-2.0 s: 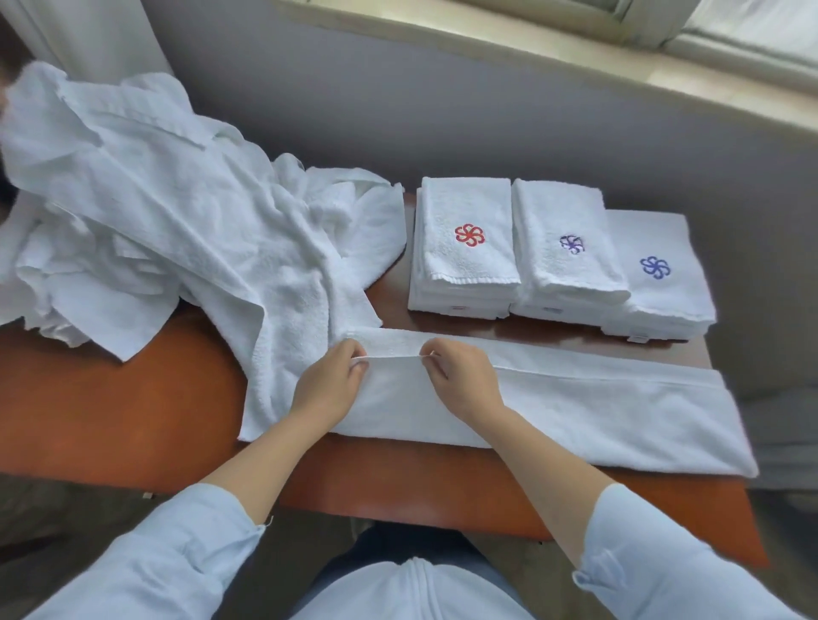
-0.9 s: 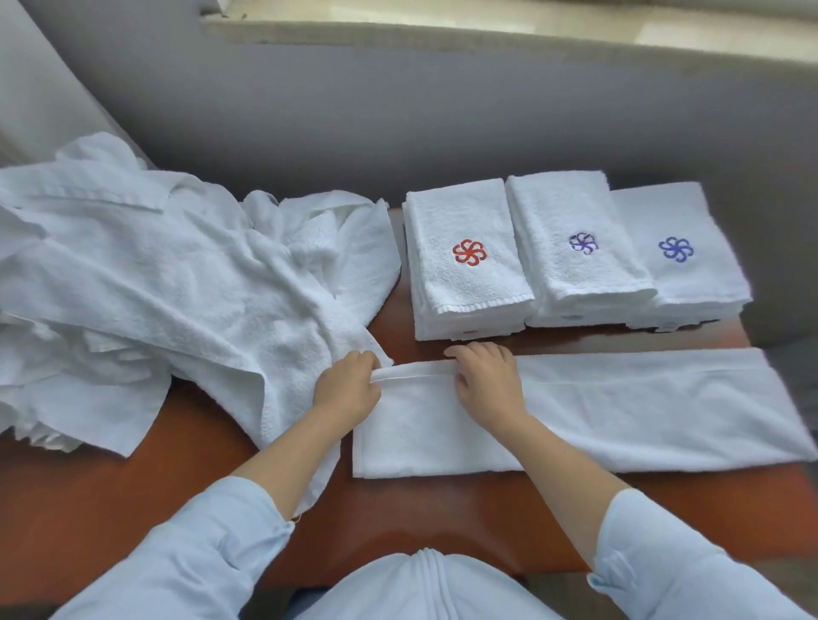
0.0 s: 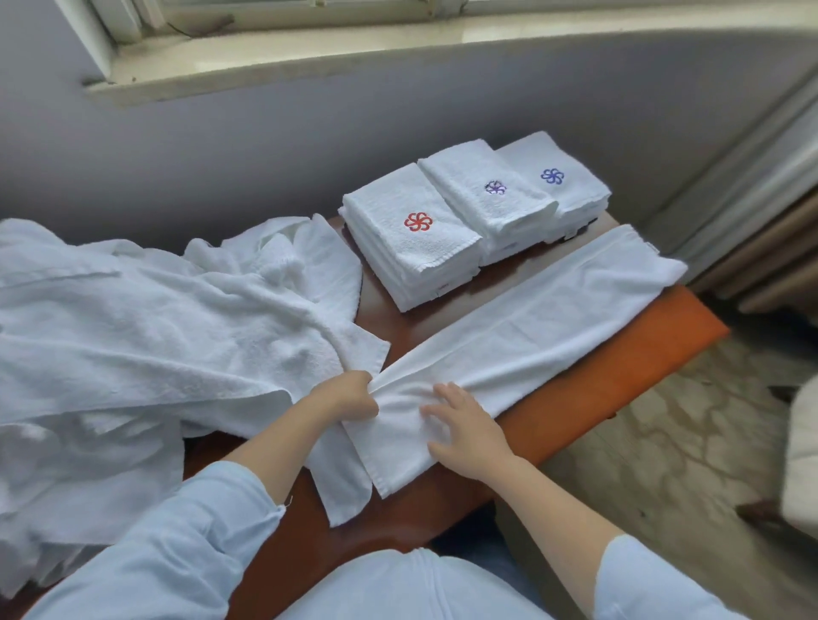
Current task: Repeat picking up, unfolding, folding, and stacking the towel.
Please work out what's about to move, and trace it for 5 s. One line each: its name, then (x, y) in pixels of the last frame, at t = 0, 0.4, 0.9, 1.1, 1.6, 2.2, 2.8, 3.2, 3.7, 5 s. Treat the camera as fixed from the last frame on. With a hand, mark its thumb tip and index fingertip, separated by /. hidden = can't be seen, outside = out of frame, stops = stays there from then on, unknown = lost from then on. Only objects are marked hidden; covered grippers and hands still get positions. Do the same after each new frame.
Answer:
white towel with blue flower: (518, 348) (519, 353) (510, 347) (512, 348) (528, 340) (536, 339) (543, 340) (528, 339) (531, 336) (565, 316)
left hand: (365, 405)/(369, 400) (389, 394)/(391, 362) (462, 351)/(459, 333) (467, 349)/(461, 339) (463, 337)/(461, 339) (528, 304)/(516, 301) (537, 301)/(547, 287) (486, 348)/(491, 327) (378, 413)/(388, 374) (469, 297)/(472, 309)
right hand: (432, 440)/(421, 408) (466, 408)/(450, 387) (525, 332)/(507, 315) (528, 319)/(510, 317) (538, 315)/(544, 312) (584, 272)/(576, 279) (584, 276)/(575, 275) (545, 319)/(528, 310) (455, 415)/(441, 396) (539, 358)/(532, 365)

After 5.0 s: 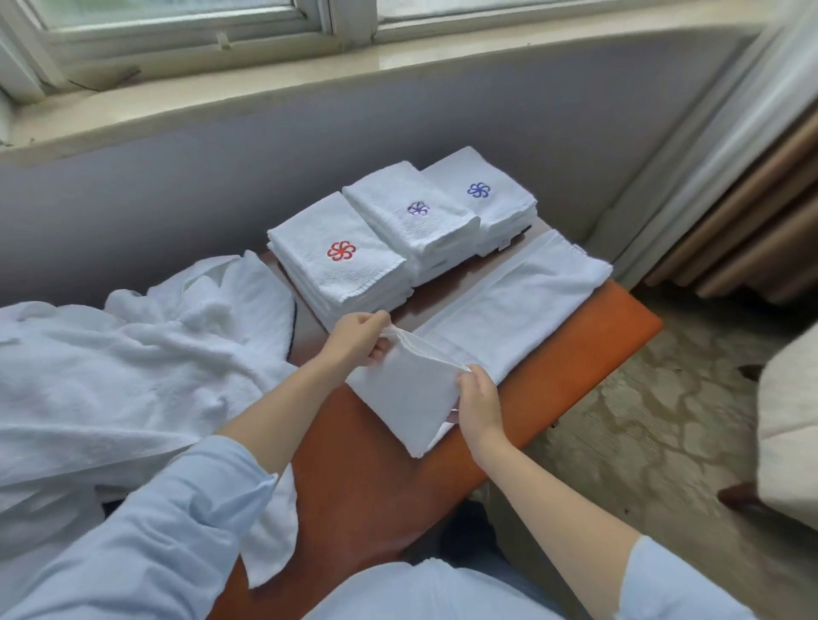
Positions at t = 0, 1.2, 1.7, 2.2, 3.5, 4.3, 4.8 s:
white towel with blue flower: (479, 332) (512, 309) (507, 315) (497, 344) (536, 328) (502, 343) (447, 378)
left hand: (384, 324)/(389, 334) (454, 356)/(436, 331) (474, 407)/(444, 330) (455, 382)/(439, 353) (569, 271)/(565, 255) (540, 249)/(550, 246) (429, 324)/(438, 320)
right hand: (458, 377)/(452, 385) (484, 346)/(460, 330) (495, 374)/(473, 317) (489, 375)/(479, 337) (595, 295)/(599, 280) (581, 289)/(594, 291) (478, 365)/(493, 363)

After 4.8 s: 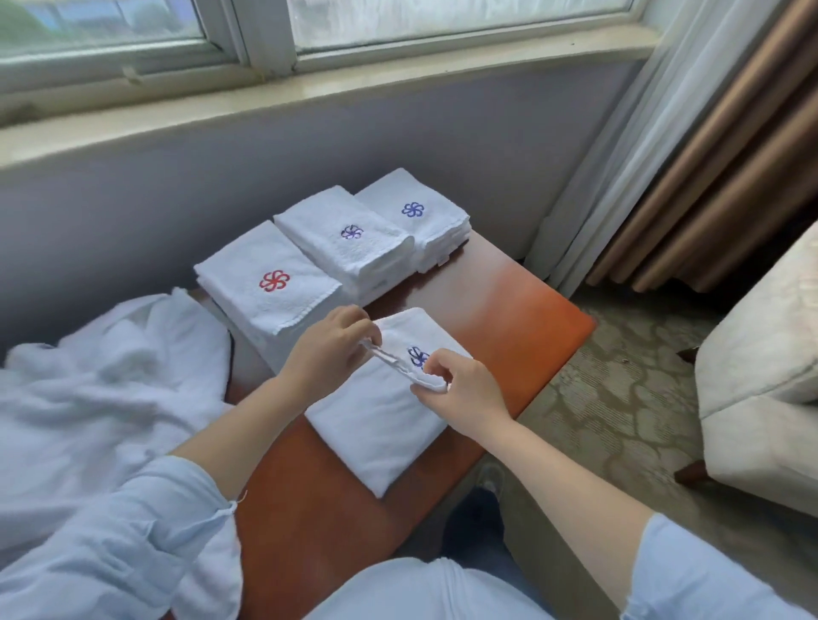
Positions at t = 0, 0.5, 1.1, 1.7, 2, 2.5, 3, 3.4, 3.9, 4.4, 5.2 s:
white towel with blue flower: (386, 403) (396, 399) (391, 408) (411, 417) (414, 423) (412, 431) (414, 431) (419, 455) (435, 433) (452, 296) (407, 214)
left hand: (364, 349)/(372, 344) (293, 428)/(314, 421) (300, 434)/(321, 444) (392, 473)/(396, 473) (396, 417)/(399, 364) (401, 438)/(392, 359) (408, 451)/(379, 385) (380, 466)/(390, 415) (390, 442)/(405, 396) (413, 296)/(414, 249) (401, 196)/(381, 170)
right hand: (416, 386)/(430, 382) (370, 455)/(367, 449) (365, 482)/(374, 488) (461, 451)/(454, 454) (431, 413)/(421, 373) (444, 425)/(413, 353) (450, 436)/(437, 393) (456, 477)/(449, 430) (480, 459)/(471, 406) (501, 297)/(491, 252) (459, 176)/(435, 152)

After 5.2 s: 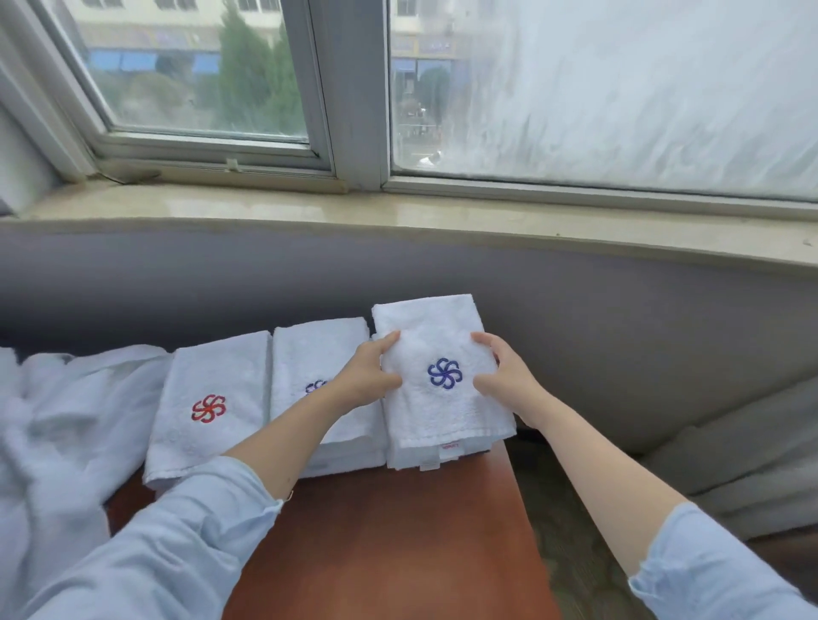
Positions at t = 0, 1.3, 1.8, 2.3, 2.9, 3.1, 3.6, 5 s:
white towel with blue flower: (441, 371) (447, 349) stops
white towel with purple flower: (32, 492) (32, 492) (32, 492) (32, 492) outside outside outside outside
left hand: (391, 377)/(394, 332) (323, 442)/(318, 389) outside outside outside outside outside outside
right hand: (481, 385)/(472, 337) (374, 439)/(359, 384) (76, 523)/(38, 469) outside outside outside outside outside/(365, 612)

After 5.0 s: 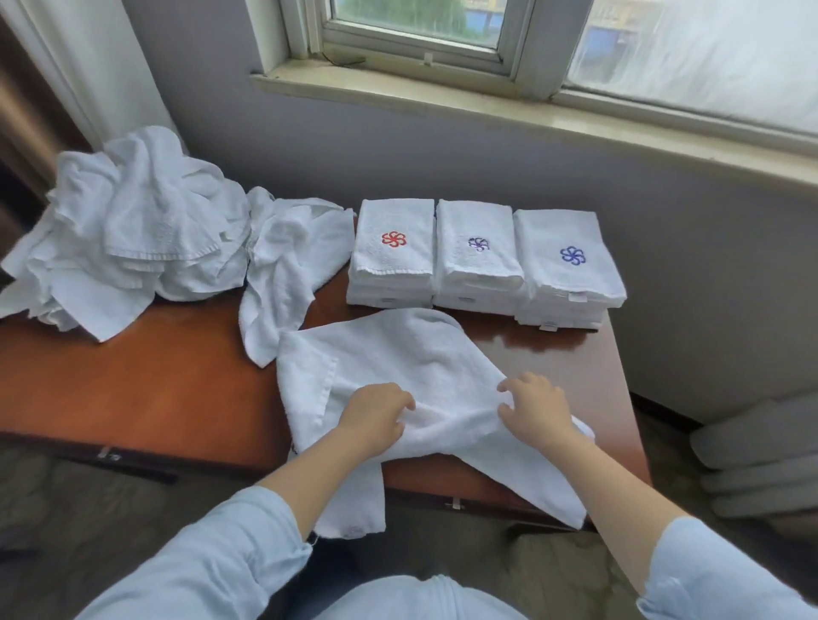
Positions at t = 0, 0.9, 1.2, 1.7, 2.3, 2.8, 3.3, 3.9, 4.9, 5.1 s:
white towel with purple flower: (428, 390) (398, 383) (345, 370) (320, 376) (343, 390) (352, 394) (348, 401) (334, 365) (374, 389) (394, 399)
left hand: (403, 414)/(413, 396) (238, 379)/(251, 358) (188, 351)/(205, 346) (215, 335)/(224, 310) (397, 364)/(408, 349) (412, 362)/(407, 369) (383, 348)/(381, 354) (393, 320)/(393, 308) (500, 403)/(499, 382) (532, 427)/(526, 393)
right hand: (506, 402)/(500, 388) (286, 364)/(264, 353) (241, 320)/(204, 307) (291, 316)/(274, 300) (456, 370)/(449, 354) (436, 400)/(405, 379) (418, 369)/(405, 348) (449, 335)/(459, 335) (534, 399)/(525, 391) (562, 432)/(556, 399)

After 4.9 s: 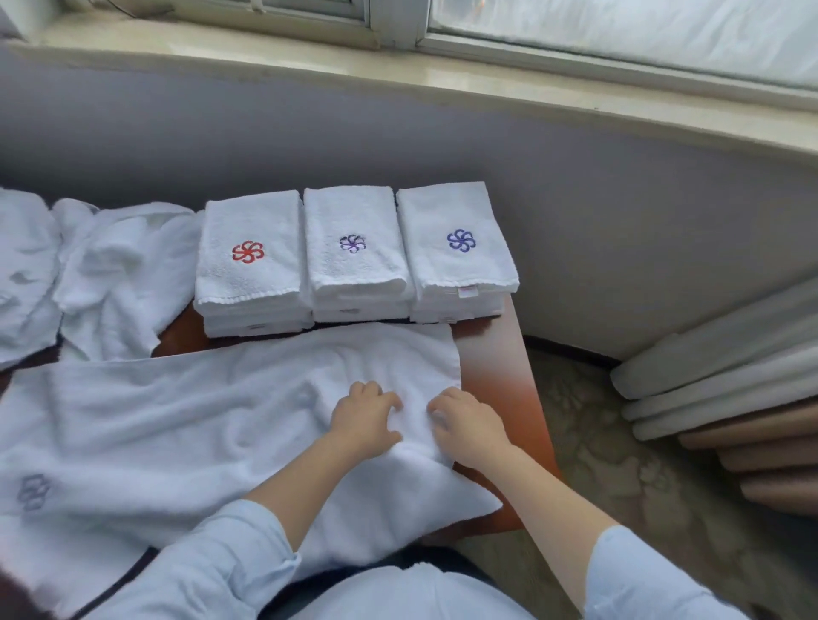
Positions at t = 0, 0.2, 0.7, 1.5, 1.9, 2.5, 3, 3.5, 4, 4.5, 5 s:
white towel with purple flower: (249, 447) (275, 455) (300, 450) (290, 454) (312, 428) (327, 450) (318, 469) (315, 468) (332, 457) (352, 455) (304, 445)
left hand: (401, 428)/(400, 399) (437, 448)/(431, 406) (418, 383)/(417, 360) (382, 372)/(381, 365) (388, 312)/(388, 311) (398, 355)/(390, 352) (426, 409)/(415, 400) (413, 450)/(435, 419) (419, 439)/(435, 397) (242, 455)/(246, 417) (95, 456)/(73, 423)
right hand: (436, 417)/(428, 405) (469, 446)/(462, 408) (473, 371)/(459, 350) (471, 366)/(460, 362) (481, 313)/(470, 308) (489, 335)/(481, 330) (502, 393)/(496, 392) (482, 449)/(461, 421) (497, 435)/(484, 403) (315, 437)/(297, 398) (155, 405)/(147, 352)

